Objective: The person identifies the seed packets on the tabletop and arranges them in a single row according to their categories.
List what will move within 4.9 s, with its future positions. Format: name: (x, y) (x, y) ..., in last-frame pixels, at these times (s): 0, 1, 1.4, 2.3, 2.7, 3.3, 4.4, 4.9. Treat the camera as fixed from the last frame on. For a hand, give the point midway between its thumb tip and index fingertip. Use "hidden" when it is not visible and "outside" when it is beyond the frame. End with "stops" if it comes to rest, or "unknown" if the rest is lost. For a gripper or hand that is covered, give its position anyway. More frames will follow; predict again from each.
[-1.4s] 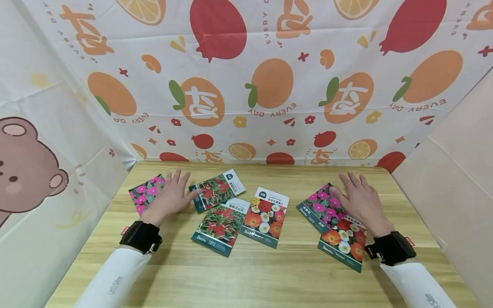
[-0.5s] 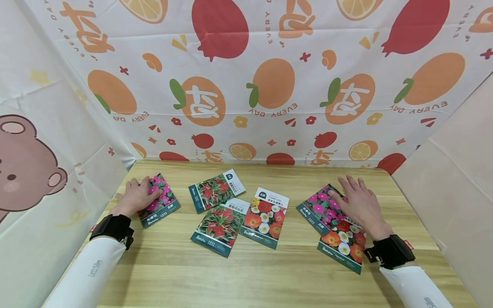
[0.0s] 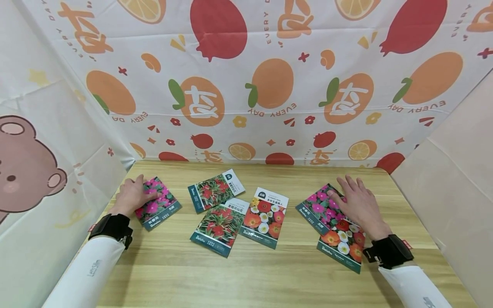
pink flower seed packet: (156, 204) (160, 192) (184, 190) (232, 203) (235, 208) (242, 198) (219, 196) (182, 199)
left hand: (141, 187) (152, 168) (177, 163) (235, 178) (239, 181) (223, 177) (198, 191) (159, 193)
right hand: (335, 188) (329, 186) (317, 183) (254, 190) (251, 196) (260, 190) (271, 187) (279, 186)

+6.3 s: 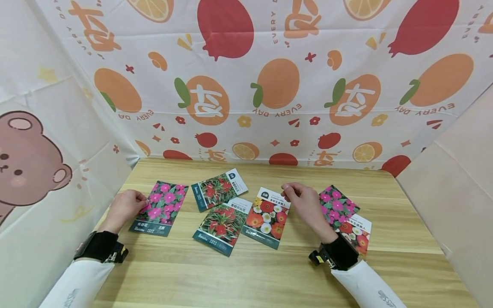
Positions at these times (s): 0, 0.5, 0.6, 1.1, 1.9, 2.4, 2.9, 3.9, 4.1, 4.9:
pink flower seed packet: (333, 208) (333, 208) (333, 208) (333, 208) (333, 208) (326, 208) (327, 203) (307, 195) (296, 198) (275, 203)
red flower, green leaf seed packet: (220, 189) (220, 189) (220, 189) (224, 189) (250, 196) stops
red flower, green leaf seed packet: (222, 225) (222, 225) (222, 225) (230, 226) (267, 232) (272, 232) stops
multicolored poppy seed packet: (267, 217) (267, 217) (267, 217) (267, 217) (293, 214) (295, 213) (296, 219) stops
left hand: (137, 206) (187, 206) (202, 213) (232, 225) (271, 232) (275, 226) (266, 213) (259, 199) (260, 195) (260, 193)
right hand: (281, 189) (286, 188) (290, 187) (325, 187) (347, 202) (344, 208) (350, 191) (328, 176) (315, 178) (291, 181)

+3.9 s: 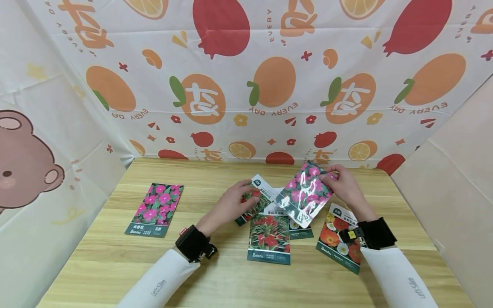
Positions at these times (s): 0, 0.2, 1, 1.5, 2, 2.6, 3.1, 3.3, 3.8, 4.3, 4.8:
pink flower seed packet: (305, 194) (294, 198) (273, 203) (271, 203) (255, 200) (233, 199) (215, 204) (211, 203) (203, 203) (201, 209) (201, 210)
left hand: (256, 198) (257, 194) (257, 193) (254, 194) (236, 193) (213, 194) (195, 199) (191, 198) (183, 200) (179, 203) (211, 215)
right hand: (324, 175) (312, 177) (288, 180) (284, 180) (288, 179) (293, 182) stops

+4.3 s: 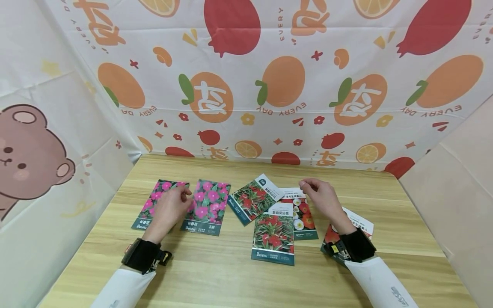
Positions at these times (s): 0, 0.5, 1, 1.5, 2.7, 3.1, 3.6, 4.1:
red flower, green leaf seed packet: (255, 198) (255, 198) (255, 198) (255, 198) (268, 200) (270, 201) (271, 201) (272, 198)
red flower, green leaf seed packet: (273, 233) (273, 233) (273, 233) (273, 233) (296, 234) stops
multicolored poppy seed packet: (300, 214) (300, 214) (300, 214) (300, 214) (308, 207) (309, 213) stops
left hand: (185, 200) (216, 213) (212, 216) (212, 212) (244, 213) (251, 219) (251, 221) (252, 205)
right hand: (300, 183) (299, 185) (293, 187) (281, 200) (293, 214) (291, 198) (291, 193) (292, 185)

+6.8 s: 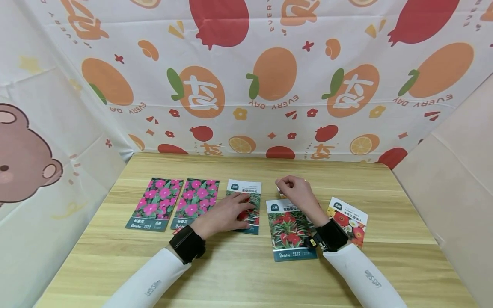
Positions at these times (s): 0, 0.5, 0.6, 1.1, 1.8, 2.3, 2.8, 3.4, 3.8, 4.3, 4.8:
red flower, green leaf seed packet: (290, 229) (290, 229) (290, 229) (290, 229) (290, 229) (290, 229) (289, 229) (279, 211) (277, 209) (263, 195) (260, 192)
left hand: (250, 220) (245, 220) (244, 220) (243, 220) (252, 203) (251, 200) (250, 200) (256, 198) (257, 201) (243, 189) (241, 187)
right hand: (275, 185) (274, 186) (275, 187) (280, 190) (297, 198) (297, 203) (296, 198) (298, 186) (297, 184) (298, 196) (301, 206)

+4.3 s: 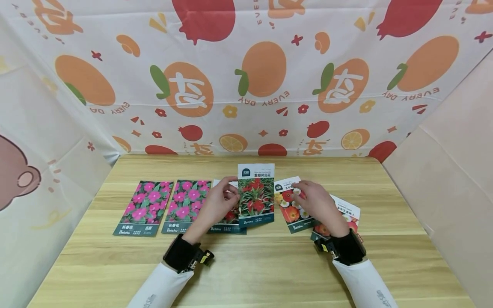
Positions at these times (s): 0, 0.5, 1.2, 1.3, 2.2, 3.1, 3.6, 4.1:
red flower, green leaf seed packet: (256, 195) (253, 192) (254, 193) (254, 193) (265, 197) (267, 200) (266, 204) (266, 207)
multicolored poppy seed packet: (293, 204) (295, 205) (315, 203) stops
multicolored poppy seed packet: (337, 222) (337, 222) (350, 220) stops
left hand: (236, 189) (233, 187) (233, 187) (234, 187) (242, 190) (222, 179) stops
right hand: (291, 193) (294, 204) (315, 202) (314, 200) (282, 190) (283, 194) (283, 198) (282, 201)

